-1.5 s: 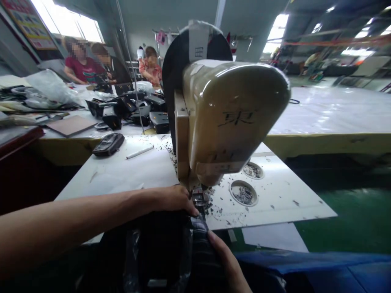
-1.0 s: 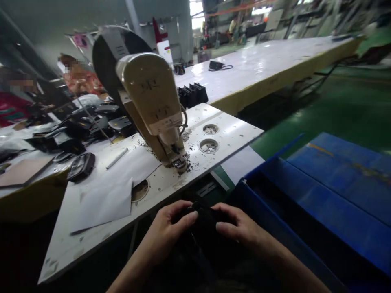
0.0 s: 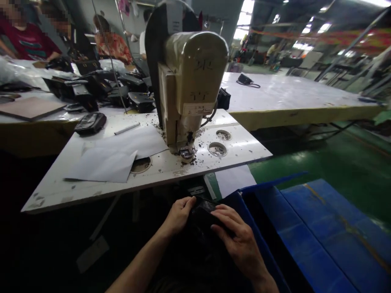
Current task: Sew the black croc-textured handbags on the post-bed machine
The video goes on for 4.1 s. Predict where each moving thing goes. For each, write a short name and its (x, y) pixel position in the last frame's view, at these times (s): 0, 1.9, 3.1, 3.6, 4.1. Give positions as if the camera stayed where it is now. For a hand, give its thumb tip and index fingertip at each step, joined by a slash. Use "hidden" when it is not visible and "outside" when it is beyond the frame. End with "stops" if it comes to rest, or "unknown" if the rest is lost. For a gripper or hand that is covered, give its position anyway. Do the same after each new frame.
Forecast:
black croc-textured handbag: (197, 243) (198, 217) (193, 240) (190, 236) (185, 236)
left hand: (197, 197)/(195, 211) (206, 226)/(200, 213) (199, 230)/(193, 215) (200, 230)/(193, 215) (197, 227)/(194, 211)
right hand: (215, 225)/(210, 216) (206, 219)/(205, 211) (209, 270)/(202, 214) (198, 257)/(201, 217) (196, 248)/(200, 215)

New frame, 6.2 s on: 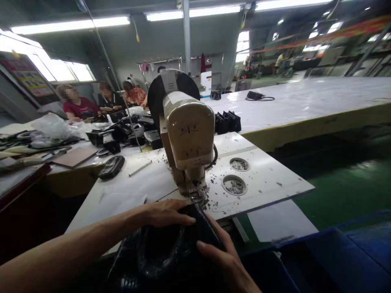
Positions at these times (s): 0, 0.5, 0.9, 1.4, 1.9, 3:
black croc-textured handbag: (168, 256) (179, 239) (177, 242) (171, 230) (167, 223) (166, 215)
left hand: (196, 222)/(195, 216) (200, 217)/(193, 217) (200, 216)/(194, 217) (197, 198)/(190, 207) unknown
right hand: (204, 245)/(207, 215) (211, 249)/(200, 207) (210, 245)/(207, 213) (206, 223)/(205, 204) (201, 211)/(203, 202) (197, 207)/(203, 204)

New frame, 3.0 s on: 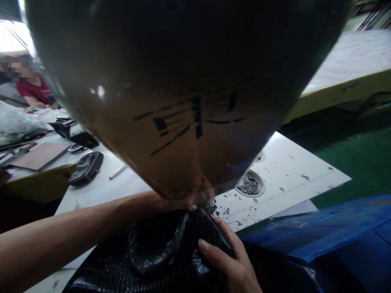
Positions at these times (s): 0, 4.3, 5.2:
black croc-textured handbag: (156, 260) (165, 291) hidden
left hand: (201, 212)/(210, 200) (197, 219)/(180, 229) outside
right hand: (205, 242)/(209, 218) (210, 269)/(212, 225) unknown

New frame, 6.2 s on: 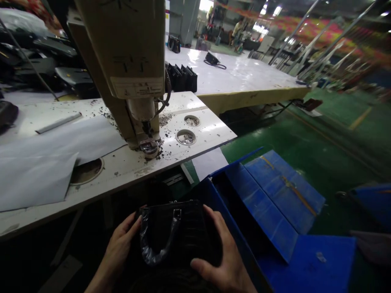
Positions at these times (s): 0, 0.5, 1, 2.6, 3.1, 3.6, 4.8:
black croc-textured handbag: (174, 240) (168, 249) (171, 251) (186, 241) (195, 240) (193, 252) (195, 251)
left hand: (142, 216)/(145, 206) (144, 222)/(146, 215) (143, 224)/(143, 217) (150, 228)/(152, 215) (147, 235)/(153, 223) (150, 216)/(158, 218) (149, 217)/(152, 215)
right hand: (197, 261)/(207, 209) (200, 219)/(190, 220) (203, 218)/(199, 228) (225, 215)/(212, 213) (223, 227)/(220, 207) (217, 225)/(210, 218) (221, 225)/(216, 211)

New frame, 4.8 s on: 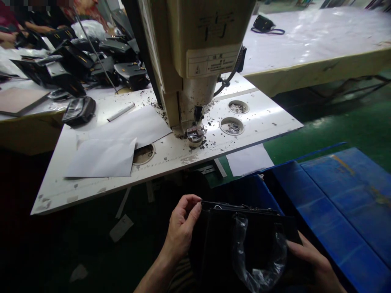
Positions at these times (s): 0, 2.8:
black croc-textured handbag: (250, 251) (359, 250)
left hand: (201, 205)/(201, 202) (282, 178)/(269, 174)

